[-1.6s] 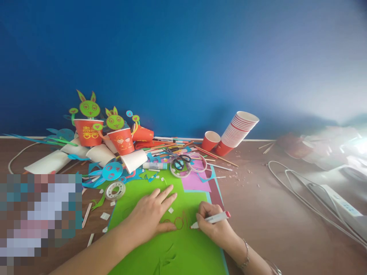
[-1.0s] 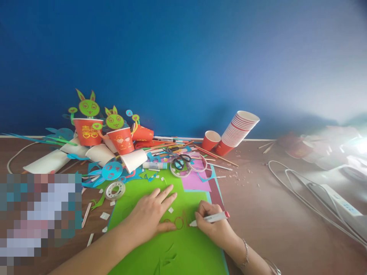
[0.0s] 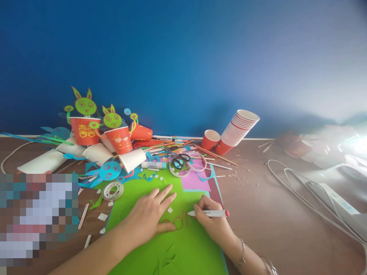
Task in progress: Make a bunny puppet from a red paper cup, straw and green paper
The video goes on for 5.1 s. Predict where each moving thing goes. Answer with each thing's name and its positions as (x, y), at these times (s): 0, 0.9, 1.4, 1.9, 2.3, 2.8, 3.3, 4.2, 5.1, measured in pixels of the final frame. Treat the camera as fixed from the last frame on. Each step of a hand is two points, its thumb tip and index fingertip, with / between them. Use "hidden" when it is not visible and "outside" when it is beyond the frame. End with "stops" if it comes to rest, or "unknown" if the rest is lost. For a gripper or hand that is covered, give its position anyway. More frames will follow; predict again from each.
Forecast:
right hand: (195, 206)/(204, 214) (197, 209)/(206, 215) (199, 213)/(208, 218) (200, 215)/(208, 221) (195, 216)/(202, 223) (193, 216)/(200, 222) (193, 212)/(201, 219) (198, 214)/(206, 221) (198, 210)/(206, 217)

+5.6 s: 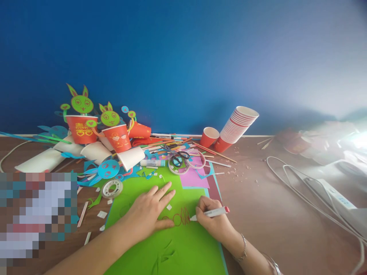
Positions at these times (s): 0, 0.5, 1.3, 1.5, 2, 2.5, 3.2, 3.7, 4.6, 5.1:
white marker with red end: (210, 214) (211, 212) (210, 212) (209, 214) (209, 214) (205, 215) (205, 217) (206, 216) (203, 201) (188, 215)
left hand: (173, 222)/(175, 192) (173, 223)/(175, 192) (173, 222)/(175, 193) (173, 222)/(175, 193) (172, 222)/(175, 193) (173, 222)/(175, 193) (174, 221)/(176, 193) (174, 222)/(176, 193) (155, 179)/(166, 168) (159, 190)/(164, 185)
right hand: (198, 210)/(205, 216) (197, 207)/(205, 214) (197, 208)/(205, 215) (197, 209)/(204, 215) (197, 210)/(205, 217) (191, 210)/(200, 216) (193, 213)/(201, 218) (193, 213)/(201, 218) (189, 195)/(196, 201) (172, 209)/(180, 214)

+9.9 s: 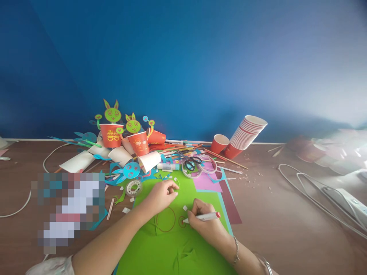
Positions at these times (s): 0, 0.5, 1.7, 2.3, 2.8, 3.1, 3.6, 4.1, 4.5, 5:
white marker with red end: (202, 218) (201, 218) (215, 219) (215, 221) (214, 222) (218, 221) (216, 221) stops
left hand: (176, 193)/(178, 191) (176, 193)/(178, 191) (185, 210)/(183, 194) stops
right hand: (185, 212)/(196, 220) (184, 211)/(196, 219) (199, 212)/(208, 217) (199, 215)/(208, 220) (199, 216)/(208, 222) (203, 214)/(211, 221) (200, 214)/(209, 221) stops

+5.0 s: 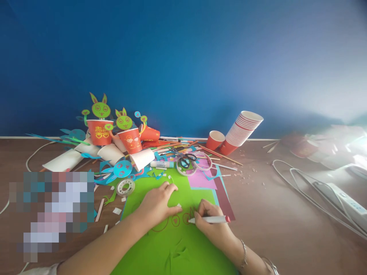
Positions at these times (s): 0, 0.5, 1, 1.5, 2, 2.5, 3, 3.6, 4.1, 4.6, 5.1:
white marker with red end: (209, 220) (209, 219) (209, 218) (209, 218) (207, 218) (207, 218) (209, 218) (216, 203) (178, 209) (176, 215) (175, 216)
left hand: (179, 209)/(176, 192) (179, 209)/(176, 192) (179, 208)/(176, 192) (179, 208)/(177, 191) (179, 209)/(177, 191) (179, 209)/(176, 192) (179, 209)/(177, 191) (173, 184)/(173, 188) (171, 180)/(172, 185) stops
right hand: (195, 214)/(204, 220) (195, 213)/(203, 220) (194, 212)/(203, 218) (194, 212)/(203, 219) (193, 212)/(201, 217) (192, 212)/(201, 218) (195, 213)/(202, 219) (204, 195)/(210, 206) (164, 206)/(171, 209) (161, 214)/(168, 217) (160, 216)/(167, 218)

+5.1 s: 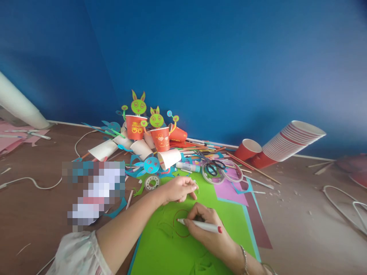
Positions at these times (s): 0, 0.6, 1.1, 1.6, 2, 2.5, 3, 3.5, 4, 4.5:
white marker with red end: (200, 225) (201, 224) (203, 226) (203, 226) (203, 226) (200, 227) (199, 221) (208, 217) stops
right hand: (185, 221)/(192, 225) (186, 217)/(192, 223) (190, 218)/(195, 222) (193, 220)/(196, 223) (191, 221)/(195, 226) (187, 222)/(192, 225) (185, 215)/(193, 221) (191, 209)/(199, 215) stops

